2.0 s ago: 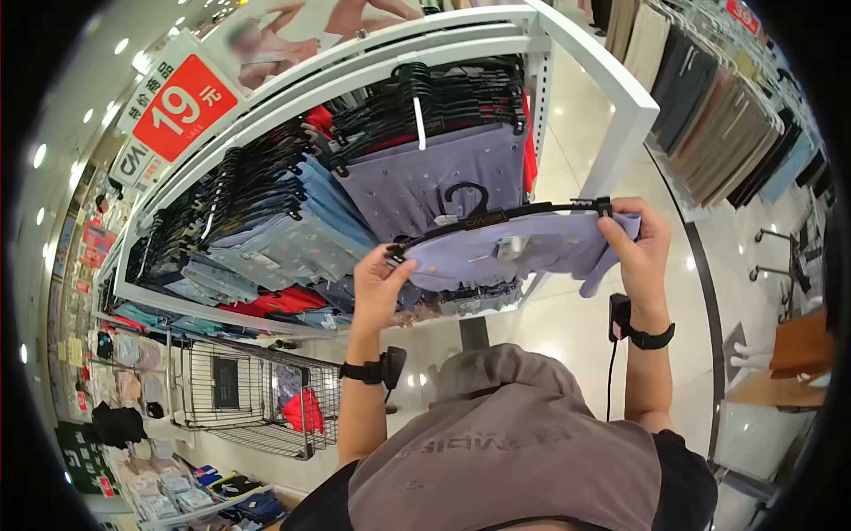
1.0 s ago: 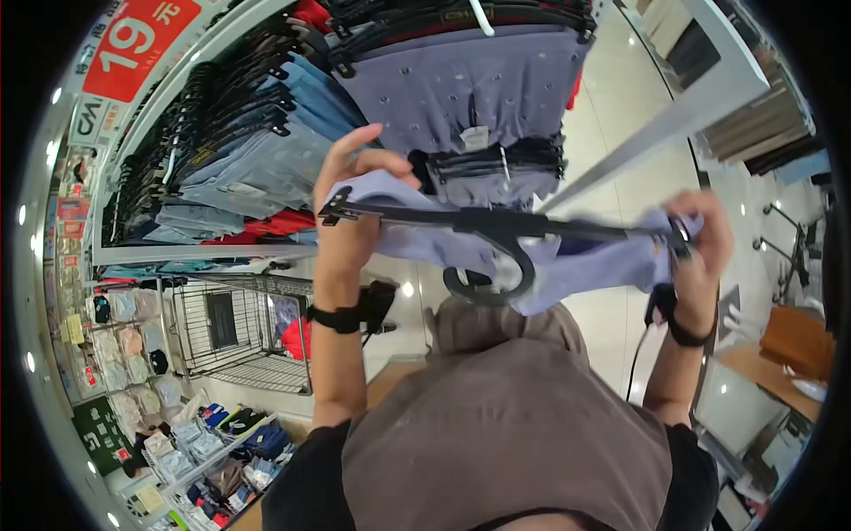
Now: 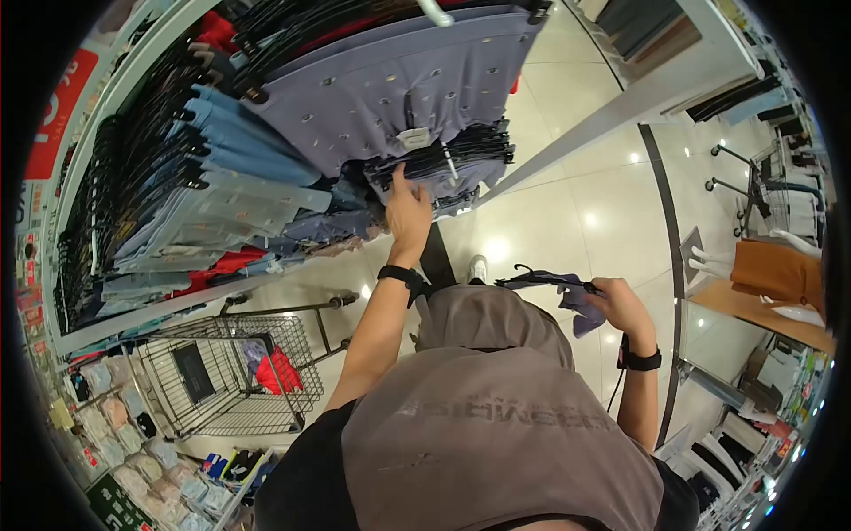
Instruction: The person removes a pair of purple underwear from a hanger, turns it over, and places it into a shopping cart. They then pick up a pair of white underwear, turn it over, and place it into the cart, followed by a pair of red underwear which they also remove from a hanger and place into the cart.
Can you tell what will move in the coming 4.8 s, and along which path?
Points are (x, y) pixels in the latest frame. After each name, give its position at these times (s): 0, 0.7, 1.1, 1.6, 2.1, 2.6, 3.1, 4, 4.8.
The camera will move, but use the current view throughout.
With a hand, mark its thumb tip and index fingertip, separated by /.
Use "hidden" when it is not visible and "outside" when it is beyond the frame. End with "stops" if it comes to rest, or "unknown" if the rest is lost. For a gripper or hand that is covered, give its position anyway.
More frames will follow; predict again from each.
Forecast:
purple underwear on black hanger: (558, 285) (545, 250) (551, 262) (451, 186) (443, 191) (454, 187) stops
black clip hanger: (445, 170) (490, 166) (417, 261) (381, 334) (381, 336) (333, 360) (488, 320) (419, 324) (441, 289)
purple patterned underwear: (257, 354) (257, 354) (257, 354) (257, 354) (257, 354) (257, 354) (257, 354) (215, 377) (448, 381)
left hand: (422, 186)/(405, 164) (442, 202)/(438, 200) (392, 289)/(389, 288) (384, 378)/(388, 378) (384, 388)/(388, 384) (329, 376)/(333, 372) (256, 362)/(252, 362) (208, 394)/(209, 391) (474, 478)/(477, 467)
right hand: (588, 299)/(595, 296) (633, 272)/(639, 275) (612, 239)/(626, 240) (511, 183)/(517, 186) (493, 181)/(505, 160) (336, 354)/(354, 343) (484, 317)/(499, 335) (413, 335)/(434, 336) (405, 343)/(394, 350)

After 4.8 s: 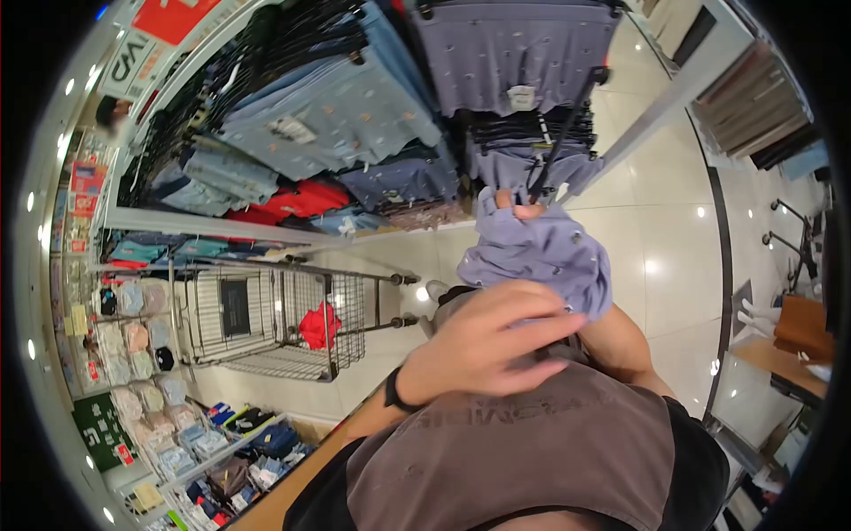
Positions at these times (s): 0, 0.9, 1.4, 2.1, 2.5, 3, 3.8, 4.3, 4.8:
black clip hanger: (552, 157) (398, 147) (347, 118) (300, 166) (364, 234) (404, 130) (301, 202) (310, 201) (271, 208)
purple patterned underwear: (543, 259) (342, 174) (283, 178) (263, 222) (255, 220) (266, 230) (239, 236) (248, 253) (251, 242)
left hand: (560, 360)/(578, 315) (304, 140)/(331, 130) (290, 207)/(263, 158) (220, 174)/(244, 189) (190, 180)/(214, 195) (187, 208)/(203, 220) (252, 217)/(249, 212) (234, 235)/(224, 229) (279, 236)/(273, 227)
right hand: (511, 207)/(499, 215) (390, 220)/(403, 154) (326, 148)/(321, 153) (308, 214)/(317, 207) (365, 254)/(367, 242) (383, 159)/(400, 159) (291, 248)/(290, 209) (299, 214)/(314, 221) (276, 224)/(268, 190)

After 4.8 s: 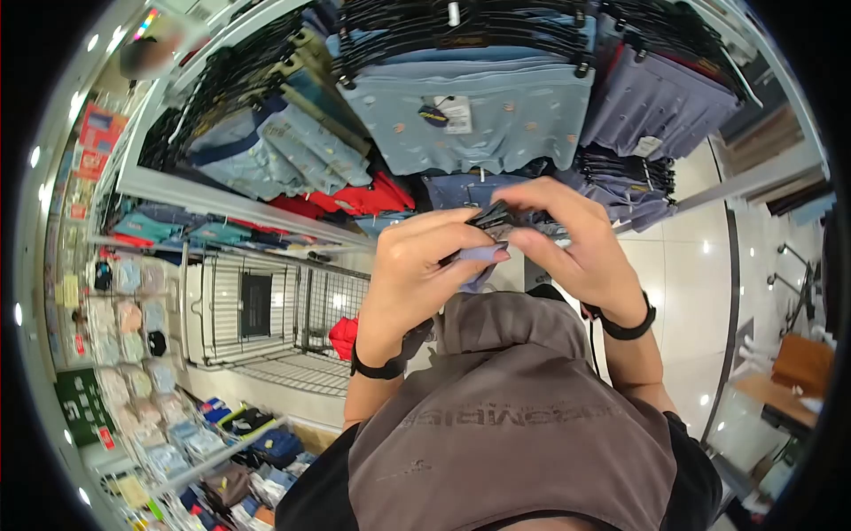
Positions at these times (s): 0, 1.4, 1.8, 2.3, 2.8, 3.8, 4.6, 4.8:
black clip hanger: (512, 219) (537, 237) (524, 283) (508, 359) (538, 208) (749, 216) (706, 242) (701, 222)
purple patterned underwear: (479, 262) (384, 251) (376, 273) (362, 254) (486, 303) (698, 266) (678, 254) (670, 257)
left hand: (492, 255)/(484, 241) (253, 189)/(281, 187) (137, 246)/(158, 222) (278, 107)/(298, 111) (519, 133)/(523, 125) (590, 297)/(607, 249) (668, 262)/(668, 254) (660, 275)/(660, 264)
right hand: (515, 243)/(512, 193) (528, 189)/(510, 197) (534, 264)/(516, 266) (394, 456)/(380, 434) (536, 186)/(527, 183) (752, 212)/(755, 209) (701, 230)/(700, 226) (699, 215)/(697, 210)

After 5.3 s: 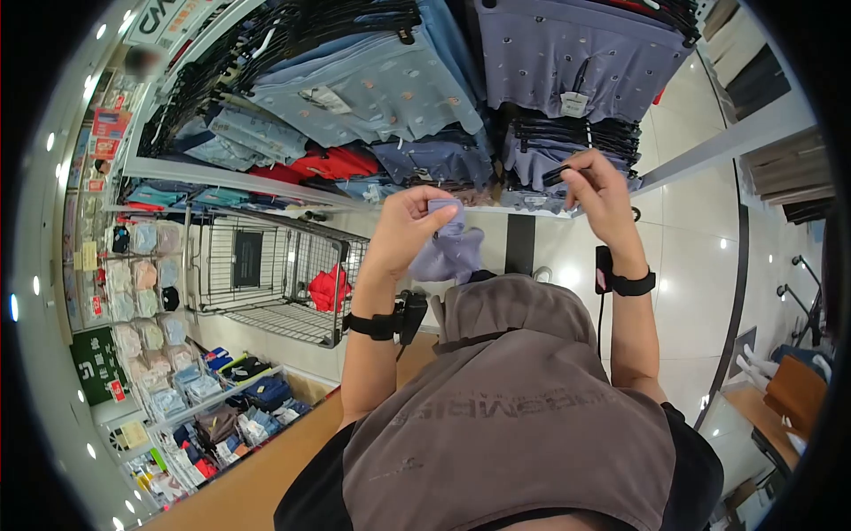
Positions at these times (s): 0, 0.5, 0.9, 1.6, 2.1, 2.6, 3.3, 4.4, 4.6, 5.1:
black clip hanger: (585, 186) (553, 209) (537, 258) (590, 228) (425, 129) (428, 156) (442, 186) (448, 222) (474, 240) (558, 253)
purple patterned underwear: (445, 248) (503, 226) (514, 268) (477, 225) (393, 229) (448, 201) (473, 232) (520, 317) (515, 317) (589, 269)
left hand: (454, 206)/(455, 202) (478, 221)/(482, 206) (499, 270)/(495, 257) (448, 215)/(432, 192) (254, 226)/(253, 220) (283, 225)/(278, 213) (335, 215)/(342, 173) (438, 201)/(469, 220) (495, 185)/(515, 203) (511, 281)/(578, 238)
right hand: (566, 173)/(569, 174) (527, 208)/(525, 200) (536, 262)/(540, 248) (706, 187)/(680, 158) (503, 179)/(494, 174) (582, 184)/(574, 141) (498, 229)/(516, 219) (522, 400)/(517, 383) (520, 416)/(518, 392) (629, 284)/(641, 254)

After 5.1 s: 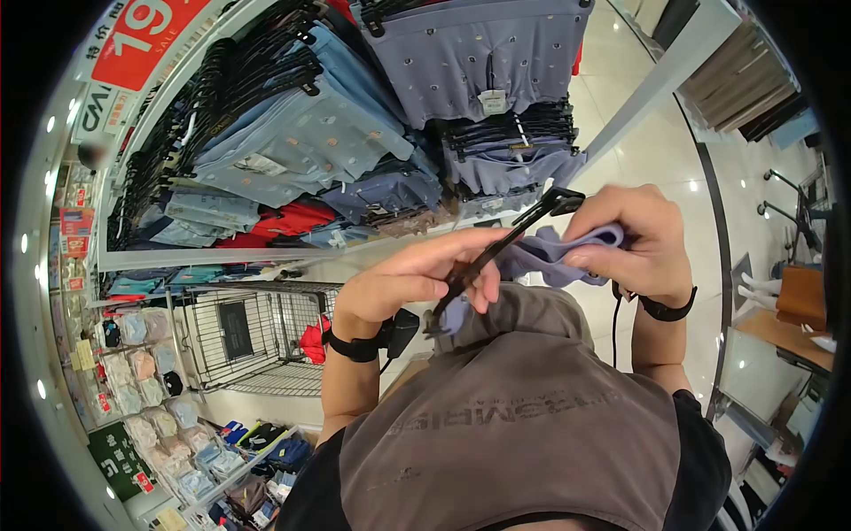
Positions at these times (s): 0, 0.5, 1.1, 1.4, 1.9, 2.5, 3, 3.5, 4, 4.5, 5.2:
black clip hanger: (489, 255) (493, 230) (465, 279) (440, 234) (483, 164) outside hidden hidden hidden hidden hidden
purple patterned underwear: (539, 259) (531, 242) (514, 267) (467, 275) (460, 221) (499, 42) (541, 49) (457, 80) stops
red underwear: (315, 340) (315, 340) (315, 340) (315, 340) (315, 340) (315, 340) (315, 340) (315, 340) (323, 337) (223, 336) (215, 327)
left hand: (447, 296)/(509, 234) (509, 248)/(499, 199) (463, 284)/(468, 261) (439, 239)/(455, 217) (383, 183)/(344, 111) (374, 55)/(377, 49) (382, 295)/(386, 294) (282, 338)/(283, 334) (331, 336)/(321, 341) (228, 354)/(224, 359) (209, 351)/(203, 341)
right hand: (565, 264)/(569, 231) (522, 235)/(514, 214) (488, 272)/(491, 250) (454, 222)/(462, 210) (591, 161)/(595, 144) (630, 37)/(631, 28) (635, 10)/(625, 9) (595, 40)/(590, 43) (536, 285)/(550, 279) (319, 274)/(319, 251) (300, 251)/(301, 240)

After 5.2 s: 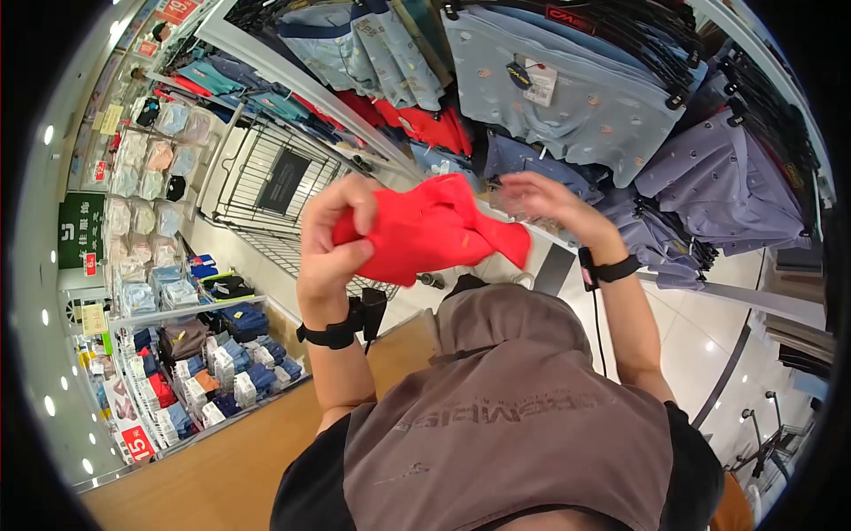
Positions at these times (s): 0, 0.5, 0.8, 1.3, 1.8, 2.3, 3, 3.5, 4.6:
red underwear: (428, 231) (390, 238) (386, 216) (332, 217) (341, 184) (393, 182) (389, 195) (371, 220) (420, 238)
left hand: (365, 246)/(354, 221) (290, 235)/(290, 207) (296, 221)/(300, 217) (258, 160)/(264, 153) (304, 132)/(324, 109) (369, 251)/(382, 228) (362, 209)/(371, 189) (345, 226)/(349, 216) (411, 229)/(407, 216)
right hand: (525, 202)/(505, 180) (476, 211)/(486, 214) (495, 178)/(518, 193) (322, 295)/(319, 275) (325, 150)/(312, 126) (350, 116)/(350, 113) (447, 156)/(463, 147) (422, 114)/(431, 102) (527, 208)/(545, 172)

